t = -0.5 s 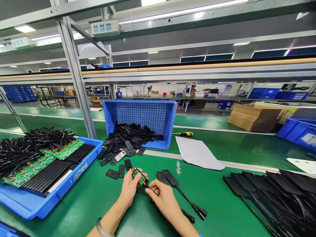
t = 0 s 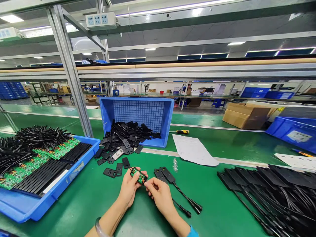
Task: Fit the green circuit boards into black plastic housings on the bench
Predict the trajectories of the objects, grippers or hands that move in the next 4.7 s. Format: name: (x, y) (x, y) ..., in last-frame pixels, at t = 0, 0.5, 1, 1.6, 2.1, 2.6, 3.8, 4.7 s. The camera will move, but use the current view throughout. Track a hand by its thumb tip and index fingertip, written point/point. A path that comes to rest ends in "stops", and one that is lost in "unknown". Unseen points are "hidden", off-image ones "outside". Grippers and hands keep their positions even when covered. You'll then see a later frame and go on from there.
green circuit board with black cables: (139, 176) (139, 176) (144, 182) (145, 185) (142, 181) (140, 180) hidden hidden
black plastic housing base: (139, 175) (139, 175) (143, 182) (143, 184) (142, 182) (140, 181) (148, 181) (150, 178)
black plastic housing cover: (126, 163) (126, 163) (126, 163) (126, 163) (126, 163) (126, 164) (149, 180) (151, 177)
left hand: (140, 171)/(139, 169) (142, 171)/(141, 170) (148, 187)/(149, 189) (147, 188)/(149, 191) (148, 179)/(148, 180) (142, 180)/(149, 177) (157, 196)/(155, 180) (150, 196)/(147, 167)
right hand: (144, 180)/(146, 189) (142, 183)/(147, 193) (149, 180)/(146, 181) (148, 180)/(147, 184) (168, 160)/(171, 160) (123, 168)/(123, 162) (153, 174)/(154, 174) (150, 182)/(148, 171)

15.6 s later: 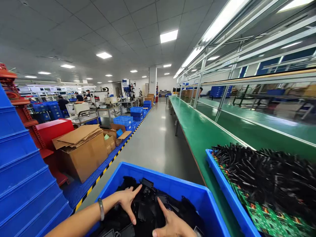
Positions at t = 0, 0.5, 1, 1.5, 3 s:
bunch of black plastic housings: (146, 204) (150, 205) (149, 208) (151, 209) hidden
left hand: (132, 235)/(140, 185) outside/(149, 191) outside/(150, 193) (148, 223)/(156, 190) unknown

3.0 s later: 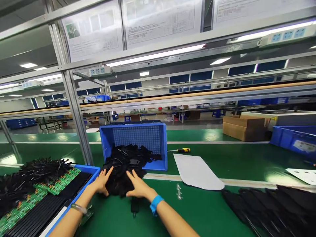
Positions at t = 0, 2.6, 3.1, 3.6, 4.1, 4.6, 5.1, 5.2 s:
green circuit board with black cables: hidden (156, 197) (154, 206) (147, 211) (146, 210) (145, 215) stops
black plastic housing base: hidden (136, 199) (146, 220) (144, 212) (145, 210) (145, 214) stops
left hand: (105, 196)/(111, 168) (143, 209)/(141, 209) (144, 226)/(147, 210) (151, 222)/(149, 207) (149, 213)/(149, 200) (149, 209)/(149, 208) (148, 207)/(145, 204) (147, 207)/(144, 201)

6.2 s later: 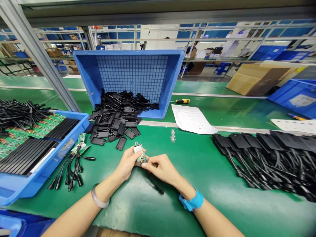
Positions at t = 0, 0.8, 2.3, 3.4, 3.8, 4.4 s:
black plastic housing base: (140, 154) (143, 158) (142, 154) (145, 155) (145, 157) (181, 141)
black plastic housing cover: hidden hidden (138, 117) (145, 154) (146, 155) (181, 140)
left hand: (145, 150)/(145, 150) (148, 162)/(148, 166) (151, 161)/(145, 153) (153, 167)/(152, 155) (154, 164)/(153, 155) (148, 163)/(149, 143)
right hand: (142, 162)/(150, 172) (148, 155)/(146, 159) (137, 114)/(138, 115) (149, 147)/(151, 148) (149, 145)/(149, 154) (186, 146)/(184, 138)

